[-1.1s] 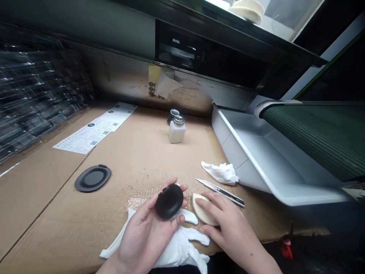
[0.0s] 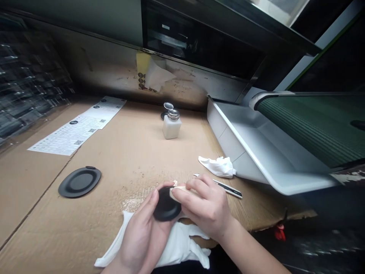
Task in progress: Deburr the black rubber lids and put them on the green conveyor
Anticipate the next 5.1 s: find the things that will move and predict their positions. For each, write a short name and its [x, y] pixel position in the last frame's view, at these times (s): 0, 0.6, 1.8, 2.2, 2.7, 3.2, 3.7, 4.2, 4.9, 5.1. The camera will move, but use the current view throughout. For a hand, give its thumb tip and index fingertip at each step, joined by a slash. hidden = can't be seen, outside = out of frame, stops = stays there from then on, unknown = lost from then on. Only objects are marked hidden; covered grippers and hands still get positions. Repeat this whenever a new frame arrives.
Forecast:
beige half-round sanding pad: [180, 192] [203, 188] [161, 212] [179, 200] [182, 197] [170, 188] [215, 191] [214, 209] stops
crumpled white cloth: [218, 166] [218, 166] [218, 166] [218, 166] [218, 166] [218, 166] [218, 166] [211, 164] [167, 184] [169, 184]
left hand: [160, 189]/[172, 184] [161, 189]/[172, 184] [151, 188]/[174, 185] [154, 187]/[173, 183] [158, 187]/[177, 185] [161, 187]/[176, 186] [157, 188]/[175, 181] [154, 187]/[176, 182] [159, 189]/[174, 188] [160, 189]/[174, 183]
right hand: [186, 201]/[175, 195] [200, 191]/[193, 183] [171, 212]/[162, 211] [186, 205]/[180, 193] [187, 204]/[180, 198] [168, 195]/[163, 187] [216, 191]/[212, 183] [211, 175]/[208, 170] [170, 187]/[174, 193] [176, 188]/[181, 197]

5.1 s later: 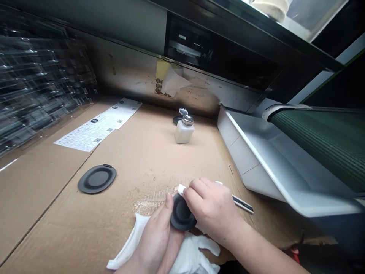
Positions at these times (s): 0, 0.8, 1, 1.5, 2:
beige half-round sanding pad: [226, 221] [226, 221] [224, 220] [219, 219] [213, 217]
crumpled white cloth: [182, 189] [222, 171] [240, 181] stops
left hand: [174, 194]/[188, 189] [166, 193]/[192, 191] [168, 194]/[192, 189] [166, 196]/[188, 185] [169, 198]/[184, 188]
right hand: [189, 195]/[194, 204] [222, 176]/[219, 175] [203, 198]/[200, 194] [201, 201]/[196, 191] [216, 223]/[207, 206]

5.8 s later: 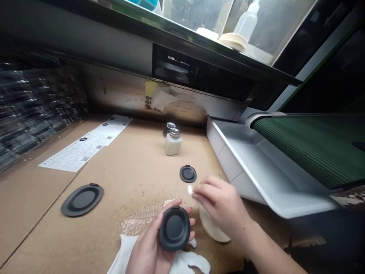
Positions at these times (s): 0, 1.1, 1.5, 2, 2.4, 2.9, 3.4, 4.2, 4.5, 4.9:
beige half-round sanding pad: [213, 228] [213, 228] [213, 228] [217, 219] [187, 236] [187, 236] [194, 218] [189, 239] [198, 228] [189, 212]
crumpled white cloth: [191, 190] [196, 191] [210, 178] [227, 190] stops
right hand: [197, 190]/[195, 194] [201, 189]/[202, 194] [213, 182]/[213, 183] [217, 228]/[209, 209] [189, 240]/[181, 232] [192, 237]/[182, 231] [204, 222]/[194, 212] [199, 243]/[190, 232] [206, 232]/[199, 226] [197, 224]/[190, 214]

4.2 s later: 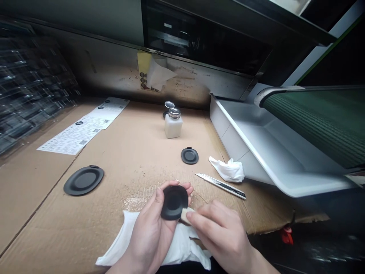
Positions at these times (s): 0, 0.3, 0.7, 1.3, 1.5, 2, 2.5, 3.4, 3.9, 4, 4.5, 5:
black rubber lid: [174, 202] [175, 201] [176, 203] [174, 202] [174, 201] [173, 202] [176, 204] [172, 203] [173, 205] [174, 205] [173, 200] [167, 206]
beige half-round sanding pad: [188, 215] [198, 206] [188, 191] [179, 222] [173, 223] [180, 221] [180, 217] [179, 203] [183, 180] [194, 186] [157, 211] [161, 195]
left hand: [162, 187]/[177, 184] [162, 187]/[177, 183] [165, 187]/[178, 184] [162, 186]/[175, 183] [162, 186]/[175, 182] [163, 187]/[175, 184] [168, 192]/[184, 188] [154, 186]/[178, 184] [157, 187]/[176, 182] [156, 187]/[177, 182] [150, 187]/[179, 185] [152, 187]/[178, 185]
right hand: [199, 218]/[189, 209] [206, 208]/[198, 204] [196, 202]/[189, 192] [188, 223]/[179, 218] [185, 228]/[176, 222] [190, 222]/[182, 216] [184, 213]/[176, 216] [193, 207]/[185, 193] [182, 183]/[179, 174] [190, 188]/[187, 177] [166, 214]/[158, 202] [169, 206]/[161, 198]

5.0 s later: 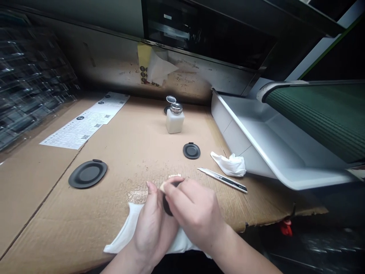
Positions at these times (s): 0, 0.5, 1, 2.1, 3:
black rubber lid: [171, 198] [176, 197] [175, 194] [178, 198] [180, 196]
beige half-round sanding pad: [165, 186] [188, 192] [170, 196] [206, 197] [191, 186]
left hand: [155, 180]/[180, 178] [157, 178]/[180, 171] [158, 178]/[181, 174] [158, 178]/[183, 175] [169, 179]/[185, 177]
right hand: [172, 198]/[164, 190] [194, 198]/[188, 190] [178, 204]/[171, 195] [209, 205]/[204, 197] [203, 204]/[197, 191]

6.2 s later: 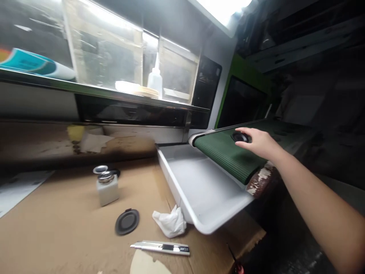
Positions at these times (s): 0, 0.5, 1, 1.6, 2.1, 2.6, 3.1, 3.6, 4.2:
black rubber lid: [241, 138] outside outside outside outside outside outside outside outside
beige half-round sanding pad: [148, 264] outside outside outside outside outside outside outside outside
right hand: [236, 145]/[235, 133] outside/[132, 270] outside outside outside outside outside outside outside

